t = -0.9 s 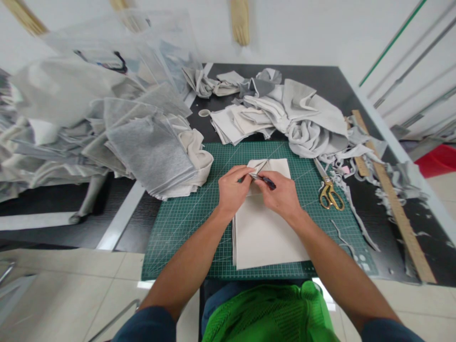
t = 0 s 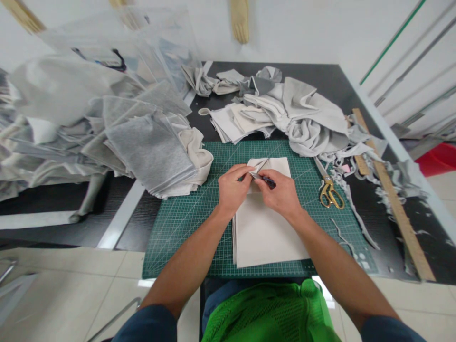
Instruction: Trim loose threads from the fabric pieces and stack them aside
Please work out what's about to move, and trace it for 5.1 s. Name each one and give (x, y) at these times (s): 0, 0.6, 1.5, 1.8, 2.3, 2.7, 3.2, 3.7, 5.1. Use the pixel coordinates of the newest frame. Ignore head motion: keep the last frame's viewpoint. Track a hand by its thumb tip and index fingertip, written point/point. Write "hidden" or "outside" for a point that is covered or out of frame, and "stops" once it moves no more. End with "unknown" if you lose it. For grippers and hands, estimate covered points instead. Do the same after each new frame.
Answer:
small black thread snips: (264, 179) (264, 178) (264, 178) (265, 178) (264, 180) (272, 176) (272, 173) (271, 171) (267, 173)
left hand: (248, 173)/(255, 170) (248, 173)/(255, 170) (249, 173)/(256, 170) (249, 173)/(256, 170) (248, 174)/(255, 170) (252, 172)/(258, 171) (258, 178)/(266, 176) (260, 177)/(266, 174) (257, 180)/(266, 178)
right hand: (257, 181)/(256, 177) (258, 181)/(257, 176) (259, 180)/(256, 178) (258, 181)/(257, 177) (258, 182)/(256, 180) (264, 176)/(264, 170) (267, 174)/(266, 167) (269, 173)/(267, 167) (266, 174)/(260, 170)

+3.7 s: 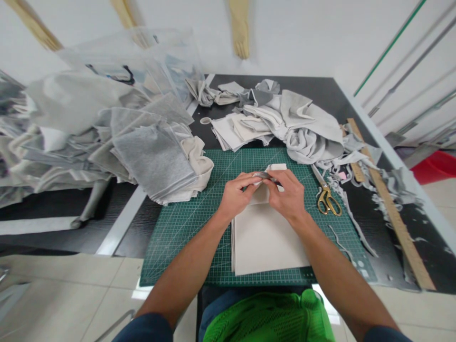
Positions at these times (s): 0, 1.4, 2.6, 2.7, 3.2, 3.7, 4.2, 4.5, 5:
left hand: (258, 184)/(264, 181) (256, 187)/(264, 184) (258, 182)/(254, 179) (258, 181)/(255, 182) (255, 181)/(259, 178) (257, 183)/(261, 181) (257, 182)/(259, 181) (256, 181)/(257, 179) (252, 180)/(255, 178)
right hand: (267, 180)/(265, 175) (264, 181)/(259, 177) (266, 179)/(260, 175) (266, 179)/(261, 175) (261, 184)/(258, 176) (262, 183)/(256, 177) (264, 182)/(257, 177) (267, 180)/(262, 174) (260, 186)/(255, 178)

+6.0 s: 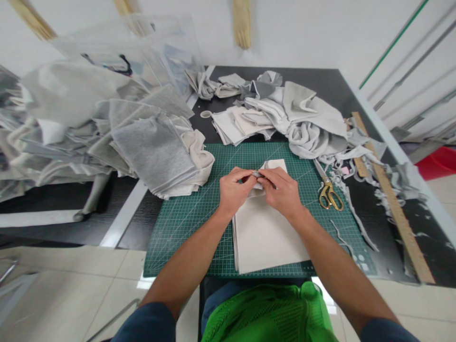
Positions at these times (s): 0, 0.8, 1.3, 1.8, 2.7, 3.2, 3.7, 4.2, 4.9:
small black thread snips: (266, 179) (267, 180) (273, 178) (268, 182) (282, 172) (276, 175) (277, 176) (279, 173) (265, 176)
left hand: (254, 176)/(258, 175) (255, 176)/(258, 174) (253, 178)/(255, 177) (251, 182)/(251, 173) (246, 173)/(250, 169) (247, 180)/(253, 168) (249, 179)/(256, 176) (252, 171)/(256, 173) (254, 171)/(255, 170)
right hand: (262, 179)/(256, 174) (263, 179)/(256, 175) (265, 180)/(263, 174) (262, 184)/(259, 181) (273, 172)/(273, 169) (261, 176)/(265, 170) (262, 175)/(260, 170) (263, 173)/(265, 169) (262, 179)/(259, 166)

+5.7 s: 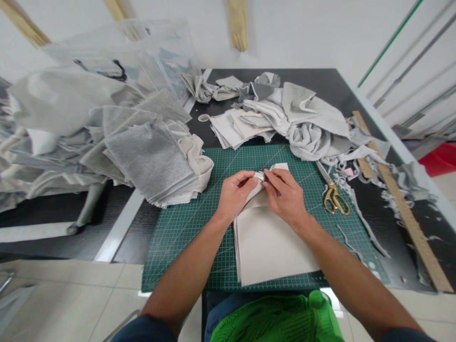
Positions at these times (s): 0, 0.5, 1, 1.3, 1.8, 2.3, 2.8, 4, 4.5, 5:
small black thread snips: (269, 181) (267, 181) (267, 180) (266, 180) (268, 182) (269, 184) (266, 181) (270, 187) (270, 187) (278, 185)
right hand: (268, 184)/(262, 172) (267, 185)/(261, 172) (267, 184)/(262, 172) (268, 184)/(260, 173) (267, 185)/(261, 174) (268, 186)/(262, 175) (268, 186)/(260, 175) (269, 189)/(262, 180) (270, 187)/(261, 182) (275, 183)/(267, 178)

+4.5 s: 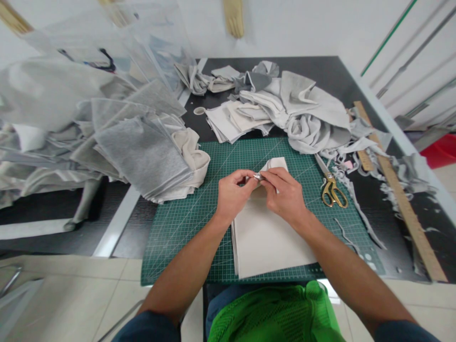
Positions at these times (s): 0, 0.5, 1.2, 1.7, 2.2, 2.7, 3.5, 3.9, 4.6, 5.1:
small black thread snips: (266, 181) (274, 179) (271, 183) (268, 185) (267, 185) (267, 184) (280, 177) (280, 172) (272, 179) (274, 180)
left hand: (257, 178)/(257, 177) (257, 178)/(257, 177) (254, 181)/(258, 181) (252, 179)/(253, 178) (254, 179)/(254, 178) (254, 178)/(253, 178) (251, 175)/(250, 174) (246, 181)/(256, 177) (255, 175)/(261, 174) (258, 179)/(264, 177)
right hand: (266, 181)/(257, 176) (271, 177)/(263, 172) (262, 183)/(259, 177) (260, 189)/(254, 181) (262, 187)/(256, 182) (263, 186)/(257, 181) (270, 177)/(270, 170) (271, 172)/(272, 166) (265, 180)/(261, 169) (267, 181)/(266, 168)

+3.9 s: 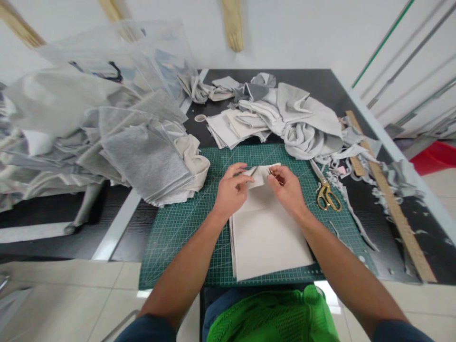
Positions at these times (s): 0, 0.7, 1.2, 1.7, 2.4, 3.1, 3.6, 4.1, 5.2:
small black thread snips: (277, 177) (268, 183) (271, 184) (266, 188) (264, 189) (263, 189) (264, 189) (264, 188) (286, 179)
left hand: (245, 185)/(254, 181) (253, 180)/(259, 178) (256, 183)/(262, 181) (251, 181)/(258, 179) (250, 181)/(258, 179) (250, 182)/(258, 180) (250, 182)/(258, 179) (251, 182)/(258, 180) (242, 181)/(237, 173)
right hand: (269, 176)/(269, 171) (263, 184)/(259, 173) (264, 184)/(263, 173) (261, 191)/(256, 183) (261, 189)/(253, 183) (260, 190)/(254, 185) (261, 191)/(255, 184) (262, 190)/(254, 185) (285, 184)/(284, 182)

